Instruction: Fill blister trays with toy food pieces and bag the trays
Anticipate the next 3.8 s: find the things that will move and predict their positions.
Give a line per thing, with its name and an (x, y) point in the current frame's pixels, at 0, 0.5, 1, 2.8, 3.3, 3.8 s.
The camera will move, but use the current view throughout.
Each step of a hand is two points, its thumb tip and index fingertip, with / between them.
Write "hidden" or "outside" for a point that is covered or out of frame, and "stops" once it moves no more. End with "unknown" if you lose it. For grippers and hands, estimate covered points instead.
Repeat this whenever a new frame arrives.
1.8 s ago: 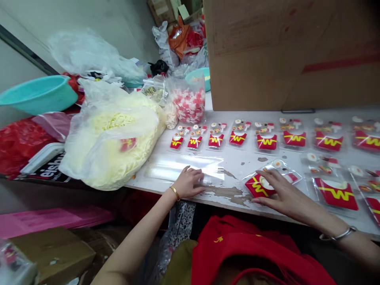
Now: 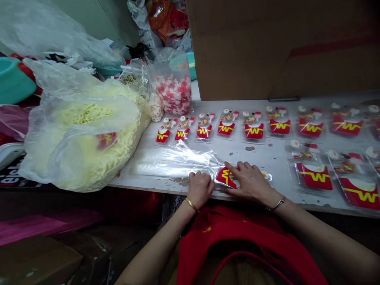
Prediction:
blister tray with red toy fries box: (237, 177) (234, 178) (233, 175) hidden outside hidden
blister tray with red toy fries box: (311, 169) (311, 169) (311, 169) (297, 159) (249, 162) (242, 170)
clear plastic sleeve bag: (190, 162) (201, 176) (227, 176) hidden outside hidden
left hand: (211, 181)/(210, 185) (226, 183)/(230, 171) (231, 172)/(228, 172) (310, 181)/(306, 184) (250, 181)/(252, 184) (234, 187)/(235, 182)
right hand: (228, 188)/(226, 163) (233, 192)/(235, 159) (256, 174)/(255, 166) unknown

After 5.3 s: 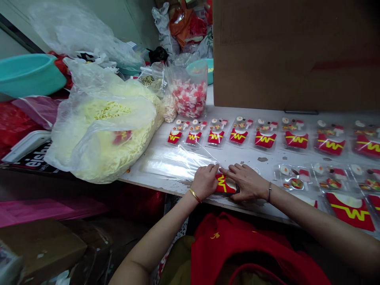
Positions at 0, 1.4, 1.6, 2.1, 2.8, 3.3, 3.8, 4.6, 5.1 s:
blister tray with red toy fries box: (229, 183) (224, 178) (225, 177) (234, 176) (240, 190) outside outside outside outside
blister tray with red toy fries box: (299, 190) (299, 190) (299, 190) (299, 190) (299, 190) (299, 190) (299, 190) (300, 195) (262, 185)
clear plastic sleeve bag: (189, 162) (209, 179) (212, 179) (224, 179) (231, 192) outside outside outside hidden
left hand: (215, 180)/(220, 168) (218, 182)/(225, 171) (217, 182)/(224, 172) (227, 176)/(226, 177) (254, 154)/(245, 156) (261, 158)/(258, 150) (257, 165)/(253, 163) (241, 177)/(243, 176) (211, 167)/(208, 166)
right hand: (233, 197)/(220, 170) (227, 186)/(225, 173) (226, 185)/(226, 169) (257, 178)/(254, 170) (256, 164)/(257, 164) outside outside (318, 215)/(318, 210) (254, 200)/(247, 173)

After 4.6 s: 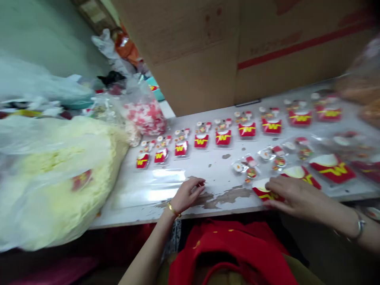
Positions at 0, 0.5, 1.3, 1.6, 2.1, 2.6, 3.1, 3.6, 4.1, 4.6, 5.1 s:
blister tray with red toy fries box: (259, 183) (226, 186) (213, 195) (212, 196) (208, 195) (209, 193) (211, 193) (191, 214) (214, 189) outside (374, 161)
blister tray with red toy fries box: (292, 172) (292, 172) (292, 172) (292, 172) (292, 172) (292, 172) (292, 172) (292, 172) (292, 172) (292, 172) (282, 175)
clear plastic sleeve bag: (154, 190) (154, 190) (164, 188) (163, 190) (168, 188) (170, 204) (199, 200) (189, 218) (215, 196) outside (372, 160)
left hand: (202, 188)/(206, 184) (180, 183)/(178, 183) (191, 190)/(191, 193) (195, 200)/(195, 183) (184, 201)/(183, 208) (203, 208)/(202, 211) (196, 198)/(196, 195) (212, 182)/(212, 184) (202, 147)/(200, 150) (242, 173)/(243, 174) (297, 206)/(288, 190)
right hand: (268, 201)/(270, 195) (214, 208)/(208, 181) (214, 216)/(195, 184) (211, 215)/(195, 187) (204, 211)/(194, 183) (204, 211)/(195, 182) (226, 192)/(229, 179) (208, 194)/(206, 192) (212, 171)/(217, 161) outside/(375, 118) (345, 142)/(337, 121)

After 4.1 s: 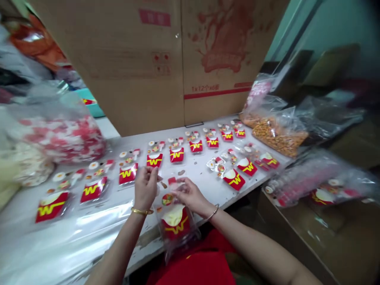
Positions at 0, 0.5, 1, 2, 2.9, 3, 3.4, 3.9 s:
blister tray with red toy fries box: (174, 212) (271, 150) (274, 155) stops
blister tray with red toy fries box: (229, 175) (229, 175) (226, 182) (190, 208) (185, 217) (185, 217) (186, 208) (192, 203)
clear plastic sleeve bag: (176, 220) (269, 149) (272, 155) stops
clear plastic sleeve bag: hidden hidden hidden (94, 240) (117, 229) (122, 225) (131, 231) (183, 207)
left hand: (158, 168)/(156, 173) (198, 187)/(199, 188) (239, 204)/(232, 193) (141, 224)/(140, 230) (152, 236)/(156, 222) (149, 239)/(149, 238) (171, 236)/(170, 240) (171, 222)/(174, 205)
right hand: (170, 192)/(175, 181) (261, 134)/(258, 137) (251, 151)/(245, 139) (186, 230)/(170, 201) (177, 244)/(164, 212) (177, 245)/(164, 212) (172, 228)/(167, 200) (203, 202)/(208, 182)

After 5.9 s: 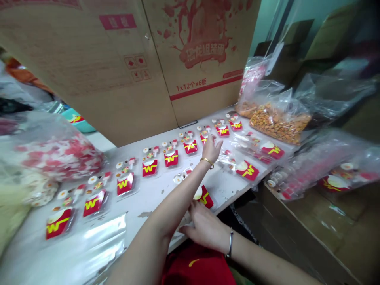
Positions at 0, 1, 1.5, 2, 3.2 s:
blister tray with red toy fries box: (199, 194) (157, 227) (159, 235) (160, 235) (165, 217)
clear plastic sleeve bag: (89, 253) outside (75, 266) (91, 250) (146, 232)
left hand: (223, 140)/(219, 138) (120, 237)/(122, 240) (144, 235)/(146, 230) (143, 242)/(145, 228) (164, 225)/(169, 206)
right hand: (181, 231)/(181, 201) (166, 241)/(148, 216) (169, 252)/(148, 221) (162, 260)/(152, 220) (171, 219)/(169, 201)

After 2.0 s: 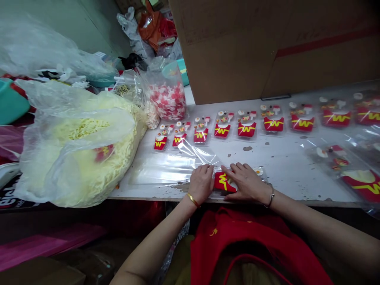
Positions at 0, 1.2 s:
blister tray with red toy fries box: (233, 180) (240, 170)
clear plastic sleeve bag: (185, 162) (221, 173)
left hand: (212, 178)/(214, 170) (229, 176)/(237, 164)
right hand: (226, 198)/(222, 167) (241, 175)/(241, 160)

